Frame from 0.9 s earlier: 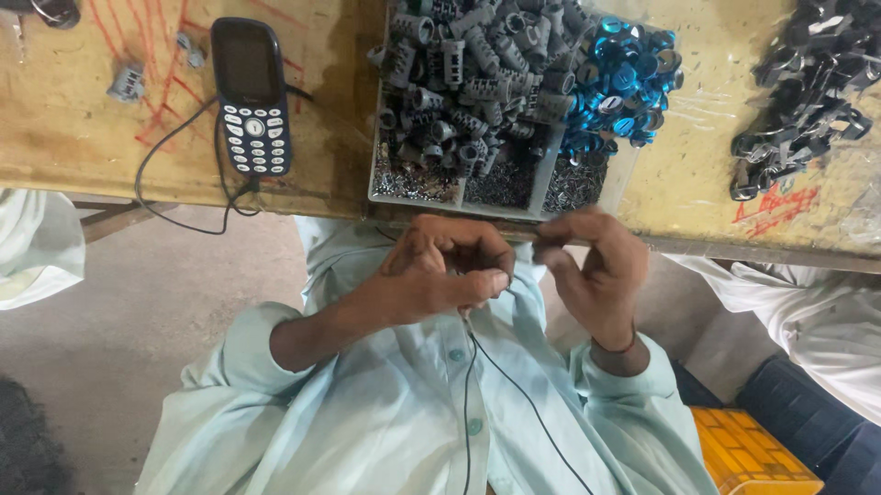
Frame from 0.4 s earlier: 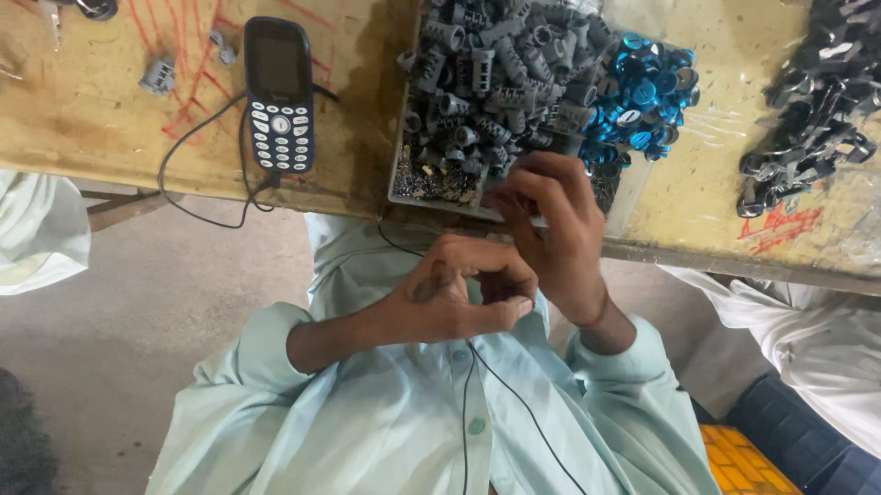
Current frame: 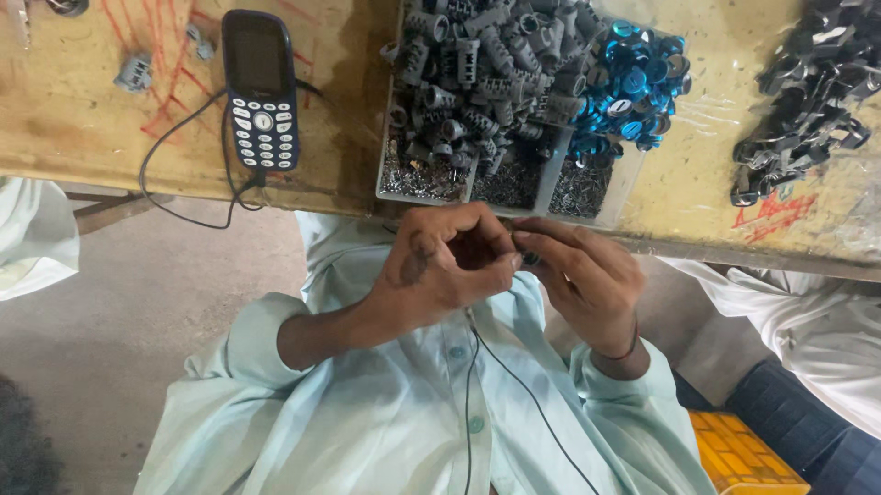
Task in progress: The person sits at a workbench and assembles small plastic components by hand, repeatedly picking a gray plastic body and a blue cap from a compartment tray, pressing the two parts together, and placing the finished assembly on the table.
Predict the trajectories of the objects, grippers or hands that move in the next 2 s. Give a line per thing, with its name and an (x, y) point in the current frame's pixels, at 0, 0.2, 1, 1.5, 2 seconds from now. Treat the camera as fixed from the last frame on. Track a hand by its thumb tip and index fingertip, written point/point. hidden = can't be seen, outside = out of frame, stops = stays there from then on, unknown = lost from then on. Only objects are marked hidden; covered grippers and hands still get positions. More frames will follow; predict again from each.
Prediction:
left hand: (514, 263)/(504, 259) (514, 257)/(500, 257) (517, 260)/(510, 242) (517, 283)/(522, 266) (520, 278)/(527, 271)
right hand: (524, 258)/(531, 236) (528, 250)/(527, 230) (530, 246)/(536, 233) (588, 183)/(591, 170) (590, 181)/(594, 165)

